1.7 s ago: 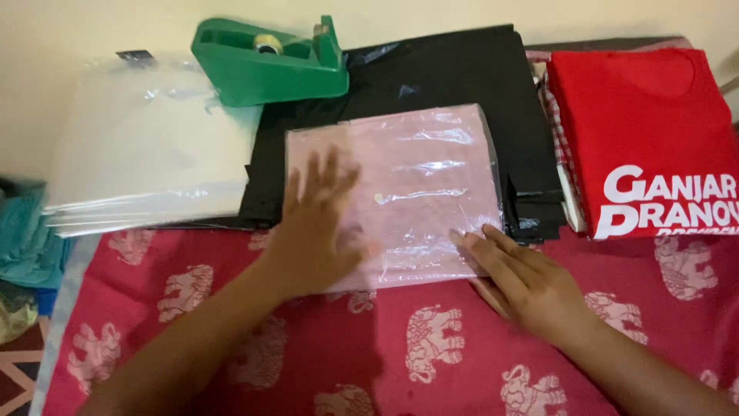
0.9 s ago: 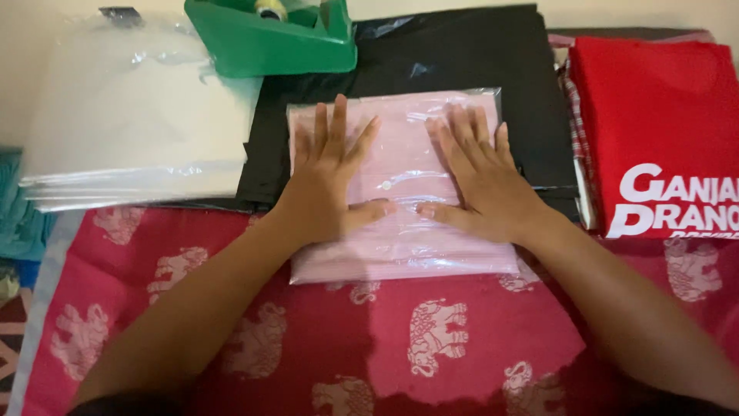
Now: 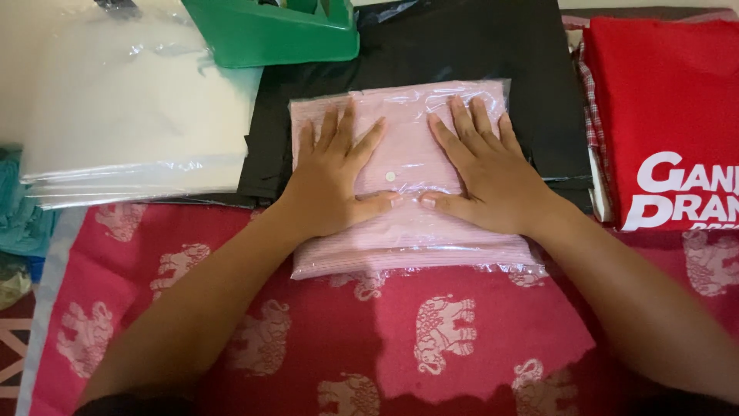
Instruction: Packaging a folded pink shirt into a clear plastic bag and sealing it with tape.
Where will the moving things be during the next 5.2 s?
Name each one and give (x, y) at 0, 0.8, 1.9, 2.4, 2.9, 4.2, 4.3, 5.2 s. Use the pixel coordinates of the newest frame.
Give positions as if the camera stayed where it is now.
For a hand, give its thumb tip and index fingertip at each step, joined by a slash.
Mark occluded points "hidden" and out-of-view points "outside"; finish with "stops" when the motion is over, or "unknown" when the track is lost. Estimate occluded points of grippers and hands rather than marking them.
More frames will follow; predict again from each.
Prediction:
folded pink shirt in clear plastic bag: (406, 180) (406, 180) (406, 180) (398, 174) (400, 177) (402, 155) stops
left hand: (392, 200)/(382, 124) (391, 200)/(383, 129) (361, 197)/(361, 130) (338, 277)/(359, 231) (322, 271)/(337, 231) (404, 258)/(410, 207) (411, 252)/(418, 215) (403, 248)/(400, 224)
right hand: (429, 201)/(435, 117) (428, 202)/(433, 123) (461, 197)/(454, 119) (475, 276)/(456, 230) (486, 264)/(469, 239) (493, 245)/(482, 223) (492, 241)/(481, 228) (496, 242)/(489, 221)

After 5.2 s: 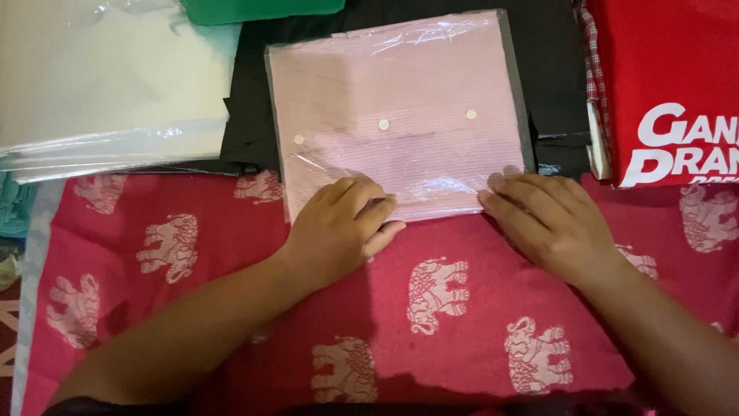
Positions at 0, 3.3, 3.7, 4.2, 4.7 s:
folded pink shirt in clear plastic bag: (398, 121) (395, 145) stops
left hand: (397, 221)/(393, 196) (391, 231)/(386, 207) (391, 233)/(387, 207) (391, 234)/(387, 207) (392, 237)/(386, 214)
right hand: (493, 213)/(486, 190) outside outside outside unknown

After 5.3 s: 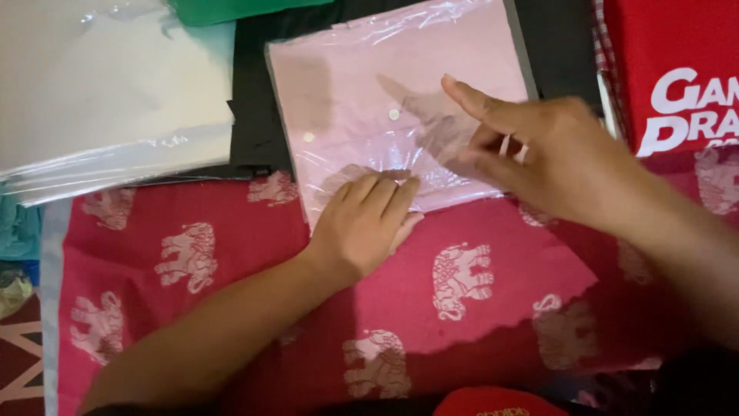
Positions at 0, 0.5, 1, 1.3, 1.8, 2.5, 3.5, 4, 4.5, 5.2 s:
folded pink shirt in clear plastic bag: (406, 113) (406, 113) (406, 113) (406, 113) (406, 113) (399, 117) (435, 148) (404, 217) (408, 228) (408, 228)
strip of clear tape: (451, 120) (428, 165) (429, 174) (426, 175) hidden hidden hidden hidden hidden hidden
left hand: (418, 210)/(412, 172) (417, 216)/(405, 170) (422, 215)/(415, 184) (422, 217)/(414, 185) (419, 217)/(414, 186) (323, 242)/(309, 211) (230, 207)/(234, 201) (261, 124)/(255, 102) (400, 262)/(377, 165) (400, 270)/(378, 168)
right hand: (472, 163)/(442, 81) (436, 203)/(423, 133) (440, 204)/(432, 154) (436, 196)/(443, 154) (502, 222)/(503, 173) (528, 199)/(522, 165) (665, 131)/(636, 127) (518, 96)/(513, 90) (420, 275)/(410, 164) (418, 280)/(412, 173)

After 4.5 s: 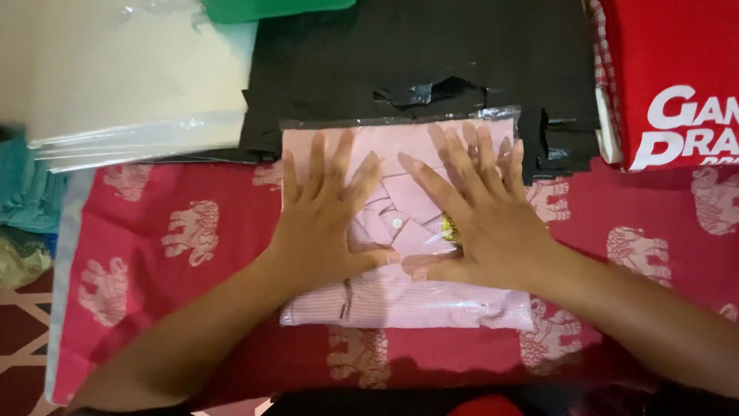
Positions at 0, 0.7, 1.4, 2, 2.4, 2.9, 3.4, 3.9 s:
left hand: (394, 258)/(379, 161) (394, 265)/(380, 164) (395, 265)/(382, 165) (392, 266)/(382, 165) (395, 266)/(383, 166) (393, 264)/(383, 168) (380, 240)/(367, 154) (289, 184)/(251, 190)
right hand: (413, 271)/(410, 163) (410, 276)/(412, 171) (411, 276)/(410, 172) (410, 275)/(411, 173) (410, 274)/(411, 174) (412, 273)/(413, 176) (429, 255)/(430, 162) (498, 220)/(555, 224)

